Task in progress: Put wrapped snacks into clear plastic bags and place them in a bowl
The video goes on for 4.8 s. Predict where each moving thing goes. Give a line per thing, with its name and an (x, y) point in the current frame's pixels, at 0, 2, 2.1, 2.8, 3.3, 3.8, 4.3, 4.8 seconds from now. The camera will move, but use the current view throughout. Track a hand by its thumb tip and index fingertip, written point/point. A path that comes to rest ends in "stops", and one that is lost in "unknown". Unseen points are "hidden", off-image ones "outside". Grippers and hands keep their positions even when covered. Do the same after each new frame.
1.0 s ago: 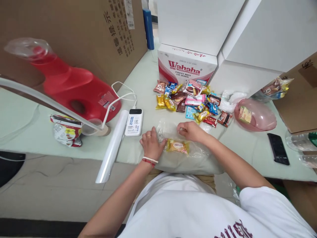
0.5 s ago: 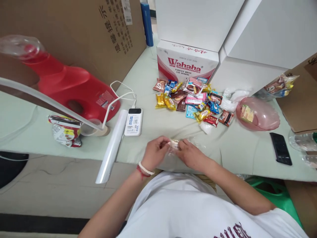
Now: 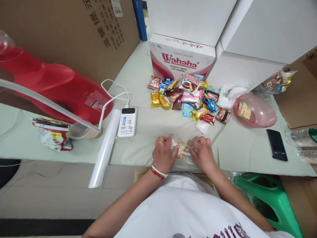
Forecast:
yellow wrapped snack: (182, 150) (254, 115) stops
clear plastic bag: (182, 151) (254, 115) stops
clear plastic bag: (203, 126) hidden (204, 123) (182, 141) (185, 135) (183, 139) (182, 140) (177, 140)
left hand: (176, 146)/(172, 136) (152, 152)/(154, 152) (157, 152)/(158, 151) (181, 144)/(178, 146) (178, 145)/(177, 146) (170, 140)/(173, 143) (176, 145)/(175, 148) (172, 142)/(166, 135)

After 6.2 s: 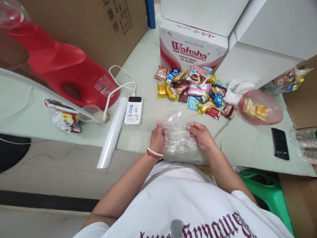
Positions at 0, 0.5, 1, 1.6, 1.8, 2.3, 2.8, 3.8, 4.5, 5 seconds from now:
clear plastic bag: (178, 138) (178, 133) (179, 131) (181, 132) (181, 131) (183, 131) (183, 129) (182, 120) (179, 116) (184, 113)
left hand: (160, 120)/(167, 133) (166, 142)/(171, 141) (177, 145)/(180, 143) (179, 142)/(180, 141) (183, 144)/(183, 140) (180, 138)/(182, 140) (177, 131)/(177, 133) (178, 123)/(169, 128) (169, 106)/(165, 115) (171, 105)/(164, 112)
right hand: (186, 127)/(188, 129) (188, 125)/(189, 129) (189, 125)/(190, 129) (186, 143)/(191, 131) (187, 141)/(191, 131) (187, 142)/(192, 130) (184, 141)/(189, 135) (229, 118)/(215, 119) (202, 116)/(194, 124) (207, 111)/(205, 115)

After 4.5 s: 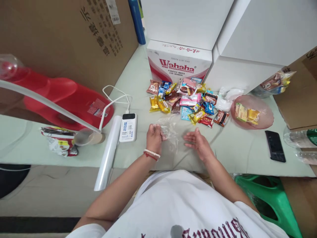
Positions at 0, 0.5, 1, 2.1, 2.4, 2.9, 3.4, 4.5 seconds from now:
clear plastic bag: (171, 132) (175, 128) (178, 127) (184, 140) (184, 140) (184, 140) (180, 143) (179, 140)
chocolate pie snack packet: (188, 87) (188, 87) (188, 87) (186, 88) (186, 110) (179, 141) (179, 141) (178, 139)
left hand: (161, 122)/(158, 131) (163, 121)/(157, 128) (170, 136)/(181, 126) (161, 150)/(166, 142) (161, 156)/(166, 141) (154, 165)/(168, 152) (163, 145)/(167, 139) (163, 126)/(163, 128)
right hand: (193, 129)/(187, 136) (198, 124)/(198, 126) (199, 130)/(199, 135) (187, 97)/(191, 84) (187, 118)/(186, 103) (195, 165)/(189, 154) (198, 141)/(195, 142) (181, 130)/(180, 130)

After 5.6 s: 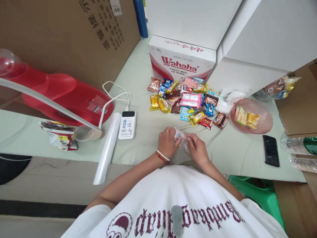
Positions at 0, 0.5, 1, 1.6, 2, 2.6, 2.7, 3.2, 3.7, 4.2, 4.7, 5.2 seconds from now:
clear plastic bag: (181, 140) (218, 124) (231, 118) (249, 111) stops
chocolate pie snack packet: (181, 139) (218, 124) (231, 118) (249, 111) stops
clear plastic bag: (224, 106) (224, 106) (224, 106) (221, 107) (193, 132) (180, 138) (178, 139) (176, 135) (176, 137) (175, 137) (182, 139) (182, 136)
left hand: (180, 137)/(177, 133) (170, 148)/(175, 139) (151, 152)/(152, 147) (150, 154)/(151, 152) (182, 136)/(180, 135) (175, 137)/(171, 138) (175, 139)/(172, 141) (165, 131)/(165, 135) (168, 134)/(168, 138) (172, 137)/(171, 136) (159, 142)/(157, 141) (178, 146)/(174, 152)
right hand: (188, 138)/(185, 138) (228, 127)/(228, 120) unknown

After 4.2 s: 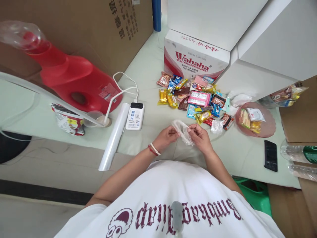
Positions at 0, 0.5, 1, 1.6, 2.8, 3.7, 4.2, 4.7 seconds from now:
left hand: (180, 131)/(177, 131) (166, 135)/(164, 134) (185, 141)/(179, 147) (182, 141)/(180, 138) (182, 128)/(179, 131) (180, 127)/(176, 131) (169, 126)/(167, 131) (166, 127)/(165, 130)
right hand: (187, 130)/(189, 130) (203, 129)/(202, 128) (199, 137)/(199, 140) (197, 136)/(196, 137) (190, 124)/(190, 128) (180, 132)/(183, 135) (187, 132)/(188, 134) (196, 131)/(199, 134)

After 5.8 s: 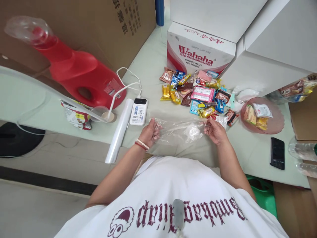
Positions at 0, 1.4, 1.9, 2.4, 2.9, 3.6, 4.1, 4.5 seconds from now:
clear plastic bag: (180, 132) (181, 131) (181, 131) (181, 131) (181, 131) (181, 131) (178, 132) (175, 125)
pink and white snack packet: (203, 94) (203, 94) (205, 96) (203, 96) (186, 126) (177, 130) stops
left hand: (157, 117)/(159, 126) (168, 145)/(170, 126) (167, 146)/(169, 127) (167, 146)/(170, 127) (163, 146)/(167, 126) (153, 146)/(165, 133) (157, 137)/(158, 139) (153, 130)/(152, 125)
right hand: (206, 121)/(206, 123) (212, 109)/(213, 104) (209, 109)/(215, 100) (205, 104)/(208, 92) (190, 134)/(188, 121) (185, 142)/(181, 127) (197, 148)/(196, 149) (196, 124)/(197, 127)

